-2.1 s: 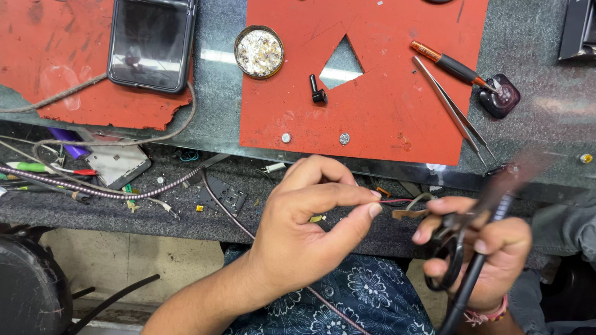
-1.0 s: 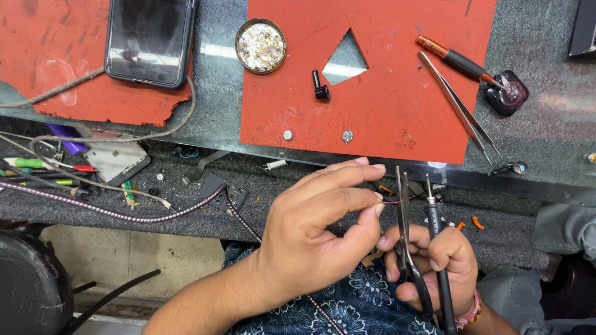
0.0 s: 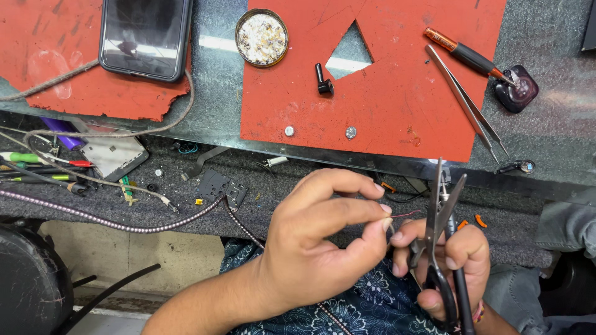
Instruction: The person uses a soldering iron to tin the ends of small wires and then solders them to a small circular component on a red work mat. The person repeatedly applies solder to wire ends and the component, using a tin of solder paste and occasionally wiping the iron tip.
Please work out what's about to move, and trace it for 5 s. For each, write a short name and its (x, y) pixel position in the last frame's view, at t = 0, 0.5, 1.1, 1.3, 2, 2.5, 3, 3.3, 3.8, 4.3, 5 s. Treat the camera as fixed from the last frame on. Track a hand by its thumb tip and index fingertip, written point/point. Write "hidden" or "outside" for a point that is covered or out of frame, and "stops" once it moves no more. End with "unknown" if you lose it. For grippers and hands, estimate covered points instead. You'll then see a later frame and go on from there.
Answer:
black-handled scissors: (430, 244) (412, 247) (407, 250) (408, 249) (408, 254) (423, 220) (401, 212) (406, 204) (413, 213) stops
black soldering iron: (453, 237) (437, 237) (432, 234) (433, 234) (432, 236) (462, 224) (453, 223) (449, 217) (501, 212) (488, 213) (510, 263)
thin red and black wire: (403, 214) (395, 204) (393, 209) (394, 211) (393, 216) (390, 204) (380, 194) (398, 202) (411, 219) (419, 229) (416, 240)
left hand: (384, 226)/(384, 210) (375, 215)/(373, 207) (376, 220)/(374, 216) (377, 219)/(374, 218) (378, 221)/(373, 220) (377, 217)/(375, 207) (370, 206)/(369, 189) (384, 215)/(385, 199) (394, 230)/(397, 217) (401, 242)/(404, 225) (405, 249)/(410, 239)
right hand: (427, 299)/(451, 257) (418, 304)/(437, 261) (410, 301)/(435, 263) (409, 300)/(435, 264) (410, 301)/(434, 267) (391, 260)/(442, 240) (406, 243)/(436, 236) (412, 240)/(433, 222) (437, 194)/(471, 214) (422, 202)/(457, 221) (415, 247)/(463, 263)

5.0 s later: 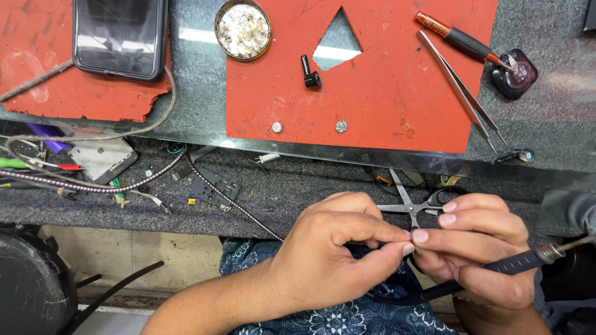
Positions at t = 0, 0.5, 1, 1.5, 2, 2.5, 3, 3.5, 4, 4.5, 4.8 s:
black soldering iron: (514, 264) (527, 256) (506, 189) (449, 189) (442, 188) (436, 190) (433, 190) (439, 187) (433, 186) stops
thin red and black wire: (413, 241) (418, 245) (411, 149) (405, 135) (403, 133) stops
left hand: (401, 251)/(406, 240) (401, 253)/(404, 245) (403, 159)/(403, 146) (399, 153)/(398, 135) (399, 154)/(395, 136) (399, 155)/(395, 134) stops
right hand: (413, 247)/(463, 264) (429, 232)/(486, 260) (509, 245)/(491, 183) (442, 194)/(458, 189) (432, 192)/(447, 188) (415, 202)/(429, 195) (409, 202)/(424, 197) (416, 196)/(432, 194) (409, 196)/(421, 194) (408, 198)/(420, 194) (412, 199)/(423, 194)

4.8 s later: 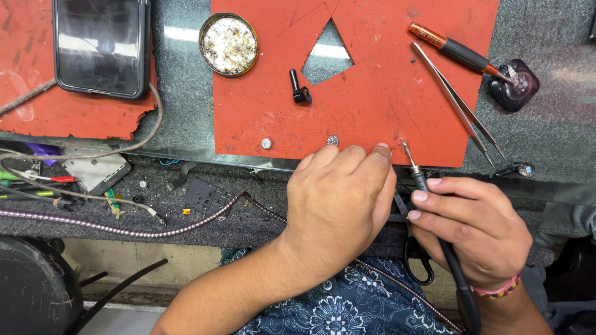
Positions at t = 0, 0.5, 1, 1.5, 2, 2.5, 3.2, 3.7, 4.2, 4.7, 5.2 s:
black soldering iron: (429, 202) (448, 200) (447, 200) (447, 200) (427, 205) (430, 202) (444, 201) (437, 203) (442, 204) (441, 204) (434, 205)
right hand: (409, 215)/(419, 212) (437, 203)/(464, 208) (436, 203)/(464, 205) (436, 204)/(462, 207) (406, 217)/(417, 219) (406, 214)/(421, 217) (438, 207)/(465, 212) (426, 204)/(451, 213) (429, 208)/(458, 215) (429, 206)/(455, 212) (416, 212)/(443, 221)

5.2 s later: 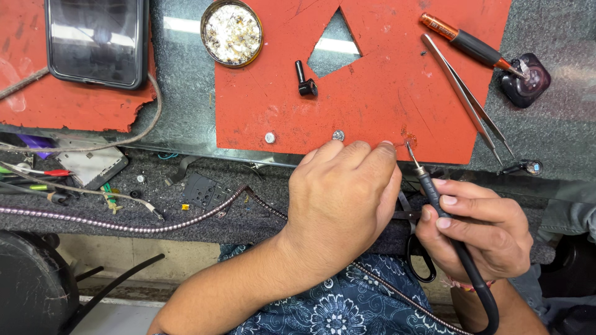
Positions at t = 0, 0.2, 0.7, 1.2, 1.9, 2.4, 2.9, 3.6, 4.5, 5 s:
black soldering iron: (438, 202) (437, 202) (424, 206) (427, 206) (429, 207) (428, 207) (426, 207) (431, 207) (437, 203) (439, 204)
right hand: (419, 209)/(447, 218) (416, 210)/(442, 219) (399, 224)/(412, 228) (403, 220)/(416, 227) (406, 219)/(420, 229) (405, 220)/(417, 228) (401, 220)/(415, 228) (408, 214)/(420, 228) (421, 205)/(449, 218) (427, 205)/(454, 215)

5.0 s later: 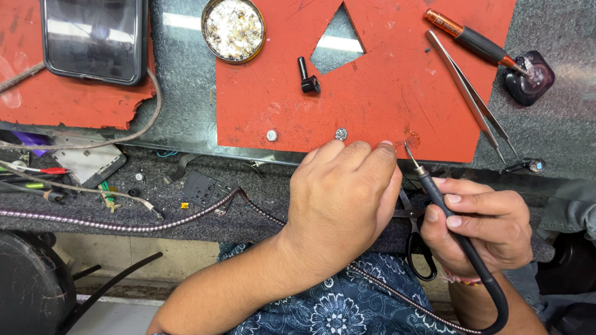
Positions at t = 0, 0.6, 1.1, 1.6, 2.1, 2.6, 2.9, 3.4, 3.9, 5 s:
black soldering iron: (441, 202) (476, 202) (445, 201) (433, 204) (434, 205) (467, 205) (465, 154) (401, 118) (461, 141) (420, 128)
thin red and black wire: (399, 144) (401, 145) (403, 144) (400, 146) (400, 145) (394, 165) (322, 180) (314, 182) (333, 159) (332, 158)
left hand: (397, 169)/(390, 154) (397, 169)/(391, 153) (398, 167)/(394, 149) (396, 170)/(390, 154) (395, 170)/(391, 155) (384, 188)/(381, 167) (315, 194)/(310, 186) (306, 198)/(302, 186) (326, 175)/(322, 164) (327, 174)/(321, 163)
right hand: (429, 204)/(456, 214) (458, 200)/(486, 216) (424, 209)/(450, 215) (415, 213)/(429, 220) (413, 216)/(427, 226) (444, 208)/(474, 218) (386, 167)/(406, 174) (346, 146)/(366, 152) (376, 162)/(414, 176) (345, 145)/(376, 152)

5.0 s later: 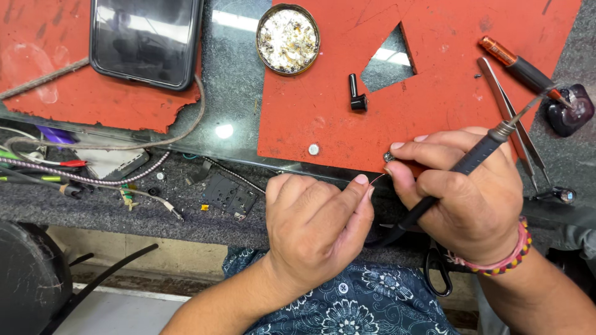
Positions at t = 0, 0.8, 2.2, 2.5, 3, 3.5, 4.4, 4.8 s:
black soldering iron: (473, 159) (465, 245) (437, 232) (435, 231) (434, 230) (434, 230) (436, 232) (440, 232)
left hand: (367, 192)/(366, 184) (373, 190)/(371, 171) stops
right hand: (387, 165)/(425, 179) (451, 254)/(462, 244) (433, 252)/(432, 233) (431, 253)/(430, 233) (427, 251)/(428, 231) (430, 255)/(428, 238) (427, 252)/(430, 239) (426, 248)/(435, 236)

